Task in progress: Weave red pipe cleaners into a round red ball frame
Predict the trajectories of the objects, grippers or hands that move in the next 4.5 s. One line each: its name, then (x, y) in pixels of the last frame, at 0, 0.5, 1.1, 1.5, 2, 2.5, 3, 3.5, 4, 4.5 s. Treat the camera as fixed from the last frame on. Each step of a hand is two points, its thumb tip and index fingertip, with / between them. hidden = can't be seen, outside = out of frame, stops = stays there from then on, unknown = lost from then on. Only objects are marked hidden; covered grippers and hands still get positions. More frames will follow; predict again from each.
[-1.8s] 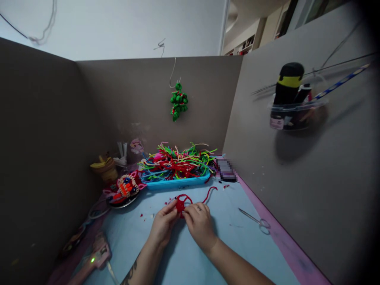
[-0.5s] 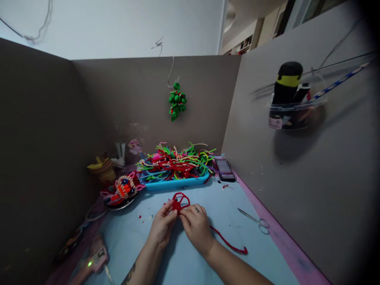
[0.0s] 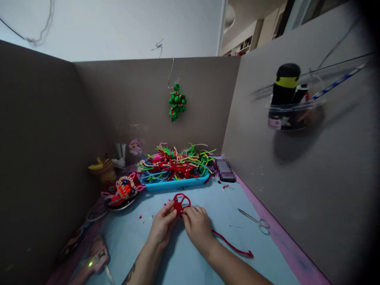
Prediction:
left hand: (178, 211)/(175, 202) (178, 209)/(175, 203) (177, 209)/(175, 203) (179, 210)/(174, 203) (175, 213)/(167, 204) (173, 208)/(169, 199) (175, 210)/(172, 200) (176, 210)/(170, 197) (177, 210)/(167, 194) (176, 208)/(166, 192)
right hand: (187, 213)/(183, 216) (186, 214)/(180, 213) (186, 217)/(177, 214) (185, 217)/(177, 217) (185, 217)/(181, 222) (187, 215)/(183, 219) (188, 214)/(184, 217) (188, 213)/(182, 212) (187, 214)/(181, 206) (188, 211)/(183, 204)

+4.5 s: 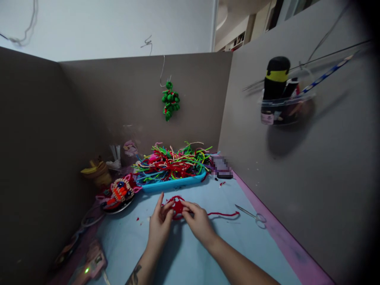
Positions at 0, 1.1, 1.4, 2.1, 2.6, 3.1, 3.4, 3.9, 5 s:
red pipe cleaner ball frame with a loose tail: (177, 207) (175, 210) (177, 210) (178, 206) (179, 206) (178, 210) (175, 206) (167, 202) (174, 206)
left hand: (173, 209)/(163, 193) (176, 214)/(169, 196) (175, 210)/(165, 194) (174, 211)/(166, 197) (177, 212)/(172, 201) (177, 211)/(169, 202) (174, 209)/(164, 199) (164, 203)/(154, 198) (171, 207)/(163, 202)
right hand: (185, 211)/(180, 203) (186, 212)/(179, 207) (186, 212)/(181, 212) (186, 212)/(181, 210) (186, 212)/(182, 211) (186, 213)/(180, 210) (186, 212)/(181, 206) (206, 193)/(202, 187) (191, 201)/(189, 206)

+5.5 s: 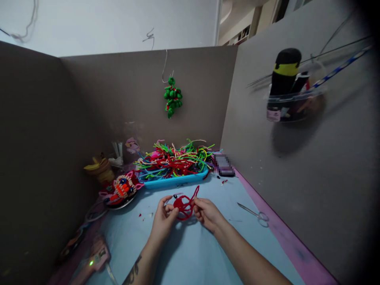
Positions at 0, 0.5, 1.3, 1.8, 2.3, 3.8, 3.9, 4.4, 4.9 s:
red pipe cleaner ball frame with a loose tail: (182, 207) (181, 206) (187, 217) (175, 204) (177, 204) (176, 203) (176, 203) (182, 207) (180, 206)
left hand: (180, 207)/(172, 198) (177, 206)/(172, 199) (183, 212)/(180, 203) (173, 203)/(167, 200) (174, 205)/(166, 201) (173, 204)/(167, 203) (171, 203)/(166, 203) (179, 208)/(179, 204) (180, 210)/(177, 205)
right hand: (192, 196)/(192, 205) (193, 203)/(193, 204) (186, 210)/(184, 212) (191, 205)/(190, 207) (175, 236)/(173, 242) (185, 209)/(183, 203) (182, 216)/(180, 208) (187, 207)/(182, 210) (188, 208)/(186, 205)

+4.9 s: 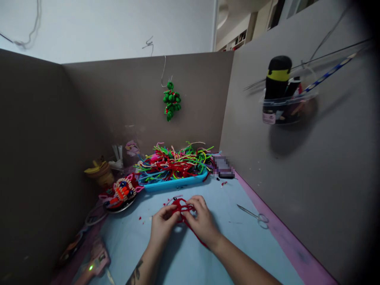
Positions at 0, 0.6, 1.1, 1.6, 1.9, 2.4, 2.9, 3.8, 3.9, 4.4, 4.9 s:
red pipe cleaner ball frame with a loose tail: (180, 209) (174, 204) (176, 206) (179, 204) (181, 205) (176, 204) (175, 208) (173, 205) (174, 206) (182, 208) (184, 202)
left hand: (180, 212)/(177, 208) (174, 208)/(170, 205) (176, 209)/(172, 206) (178, 211)/(176, 206) (182, 213)/(180, 208) (171, 206)/(171, 200) (173, 209)/(176, 206) (174, 210)/(174, 201) (173, 208)/(173, 200) (178, 209)/(178, 205) (176, 208)/(172, 201)
right hand: (188, 210)/(186, 207) (177, 233)/(172, 241) (183, 214)/(178, 215) (183, 214)/(176, 210) (184, 212)/(181, 218) (173, 241)/(174, 237) (202, 204)/(203, 202) (192, 213)/(198, 201) (190, 216)/(187, 208) (187, 210)/(184, 209) (192, 208)/(186, 210)

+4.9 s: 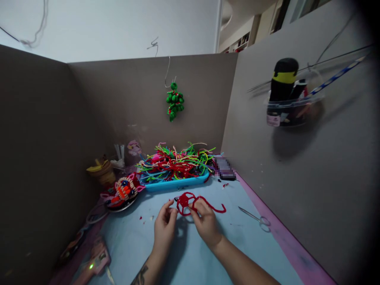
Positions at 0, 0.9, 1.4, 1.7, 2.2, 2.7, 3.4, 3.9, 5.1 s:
red pipe cleaner ball frame with a loose tail: (185, 203) (179, 206) (177, 206) (177, 207) (180, 211) (185, 208) (182, 210) (184, 206) (184, 211)
left hand: (177, 208)/(174, 201) (177, 208)/(164, 196) (178, 209)/(166, 197) (179, 210)/(169, 201) (182, 213)/(173, 206) (181, 211)/(174, 202) (182, 214)/(174, 205) (177, 209)/(170, 201) (181, 213)/(181, 203)
right hand: (193, 208)/(188, 210) (188, 212)/(185, 216) (184, 216)/(182, 219) (184, 213)/(183, 218) (185, 211)/(188, 207) (189, 206)/(190, 208) (184, 210)/(188, 213) (187, 207)/(191, 209) (186, 212)/(189, 213)

